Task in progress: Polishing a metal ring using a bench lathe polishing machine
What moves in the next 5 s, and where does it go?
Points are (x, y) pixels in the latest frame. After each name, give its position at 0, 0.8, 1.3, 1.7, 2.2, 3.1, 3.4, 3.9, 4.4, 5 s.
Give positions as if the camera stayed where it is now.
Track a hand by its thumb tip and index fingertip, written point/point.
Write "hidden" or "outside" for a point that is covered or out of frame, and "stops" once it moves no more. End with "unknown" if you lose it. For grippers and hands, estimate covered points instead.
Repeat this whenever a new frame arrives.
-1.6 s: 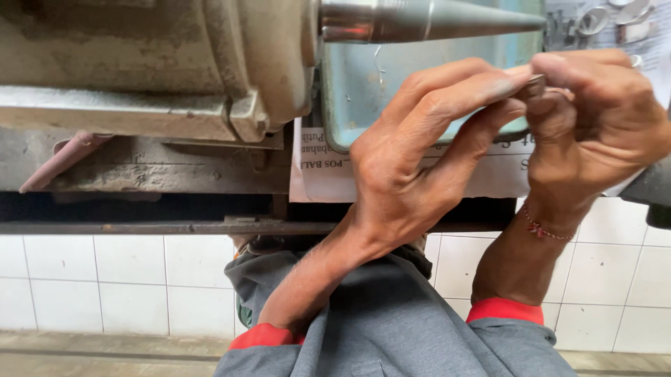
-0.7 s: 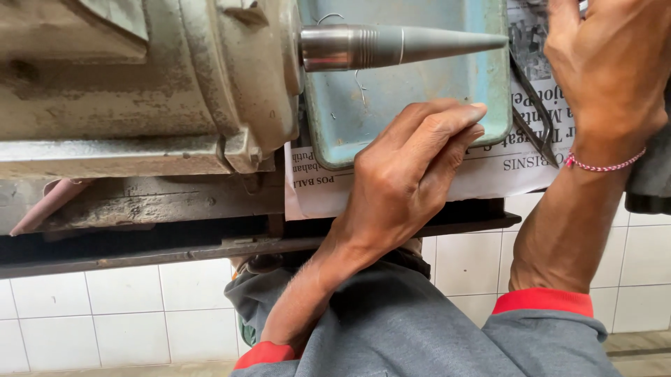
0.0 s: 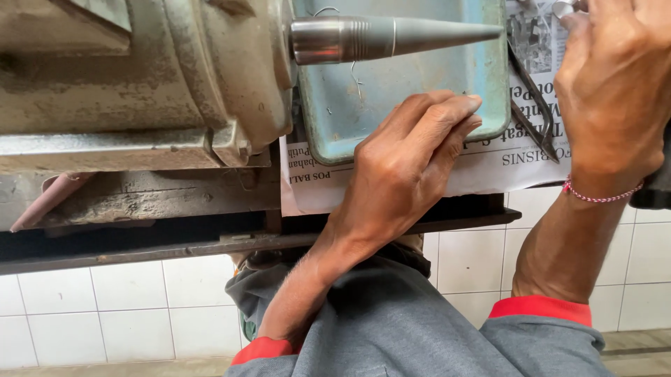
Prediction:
silver ring: (567, 8) (578, 7) (493, 117) (499, 108) (487, 116) (476, 104) (474, 88) (471, 80) (472, 77) (485, 54)
left hand: (471, 122)/(473, 104) (467, 120)/(472, 101) (474, 129)/(484, 97) (472, 127)/(490, 115) (458, 114)/(482, 99) (452, 116)/(461, 105) (452, 110)/(459, 95) (450, 107)/(460, 90) (450, 104)/(462, 87) (460, 101)/(468, 67)
right hand: (575, 19)/(589, 13) (572, 24)/(594, 24) (486, 130)/(509, 100) (493, 128)/(514, 88) (485, 130)/(516, 97) (467, 125)/(495, 88) (476, 99)/(497, 71) (474, 92)/(492, 66) (471, 88)/(494, 62) (478, 61)/(507, 40)

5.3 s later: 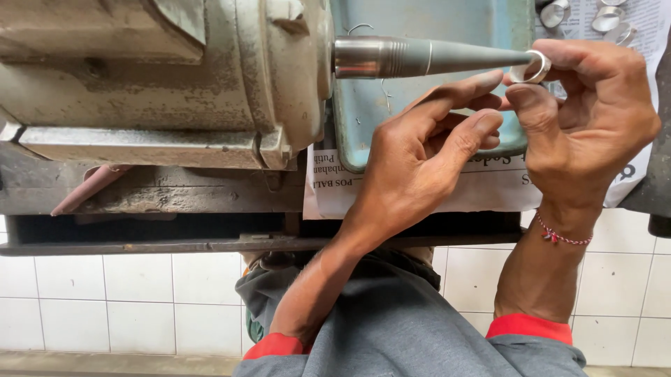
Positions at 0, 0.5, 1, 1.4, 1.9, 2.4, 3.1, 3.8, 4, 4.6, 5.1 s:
silver ring: (530, 67) (506, 57) (487, 57) stops
left hand: (491, 117)/(503, 81) (474, 100)/(481, 75) (473, 95)/(469, 46) (469, 95)/(467, 53) (468, 93)/(467, 67) (467, 93)/(464, 72) (468, 91)/(468, 48) (463, 94)/(461, 67) (463, 92)/(461, 64) (465, 92)/(463, 49) (467, 92)/(465, 66)
right hand: (521, 75)/(546, 53) (498, 62)/(526, 35) (490, 63)/(502, 33) (484, 58)/(498, 32) (487, 58)/(497, 32) (490, 58)/(494, 35) (479, 60)/(494, 35) (487, 59)/(492, 34) (482, 59)/(493, 34) stops

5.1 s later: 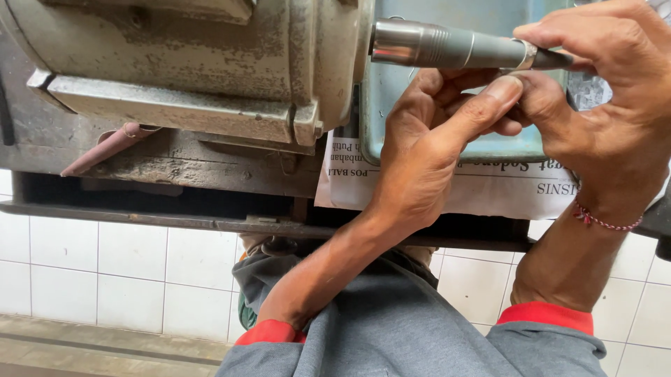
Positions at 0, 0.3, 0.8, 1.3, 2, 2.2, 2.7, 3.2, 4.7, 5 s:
right hand: (521, 57)/(535, 37) (524, 55)/(534, 35) (529, 56)/(529, 38) (520, 62)/(533, 35) (532, 61)/(536, 33) (534, 60)/(532, 34) (533, 65)/(537, 33) (532, 61)/(534, 34) (532, 63)/(534, 35) (529, 59)/(531, 34)

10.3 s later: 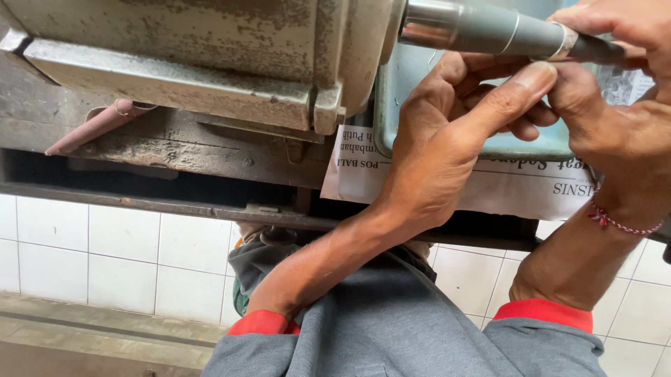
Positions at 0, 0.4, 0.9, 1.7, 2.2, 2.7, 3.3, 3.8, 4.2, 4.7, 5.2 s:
left hand: (536, 79)/(533, 52) (538, 77)/(534, 53) (543, 73)/(537, 53) (545, 71)/(546, 52) (549, 69)/(548, 48) (549, 69)/(547, 48) (548, 71)/(542, 48) stops
right hand: (558, 46)/(580, 23) (560, 48)/(569, 25) (555, 46)/(575, 21) (556, 42)/(574, 18) (556, 43)/(571, 18) (562, 44)/(564, 17) (566, 45)/(563, 20) (555, 45)/(570, 18) (558, 43)/(572, 19) (563, 44)/(564, 22) (567, 46)/(574, 18)

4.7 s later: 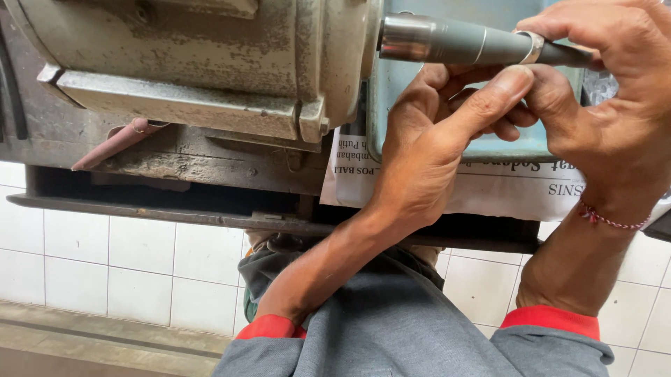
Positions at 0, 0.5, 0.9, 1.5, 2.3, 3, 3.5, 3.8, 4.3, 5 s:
silver ring: (533, 48) (536, 47) (537, 48) (537, 44) (540, 45) (539, 44) (539, 45) (537, 45) (534, 44) (608, 92)
left hand: (515, 79)/(517, 56) (517, 81)/(516, 57) (520, 79)/(517, 60) (522, 76)/(522, 57) (524, 75)/(524, 57) (522, 76)/(523, 59) (521, 75)/(524, 57) (521, 77)/(525, 56) (520, 75)/(528, 51) (577, 123)/(597, 94)
right hand: (537, 53)/(536, 33) (540, 55)/(545, 29) (536, 52)/(547, 30) (532, 51)/(546, 25) (534, 51)/(547, 23) (532, 50)/(547, 22) (536, 51)/(545, 23) (535, 51)/(543, 26) (531, 50)/(541, 24) (608, 104)/(640, 69)

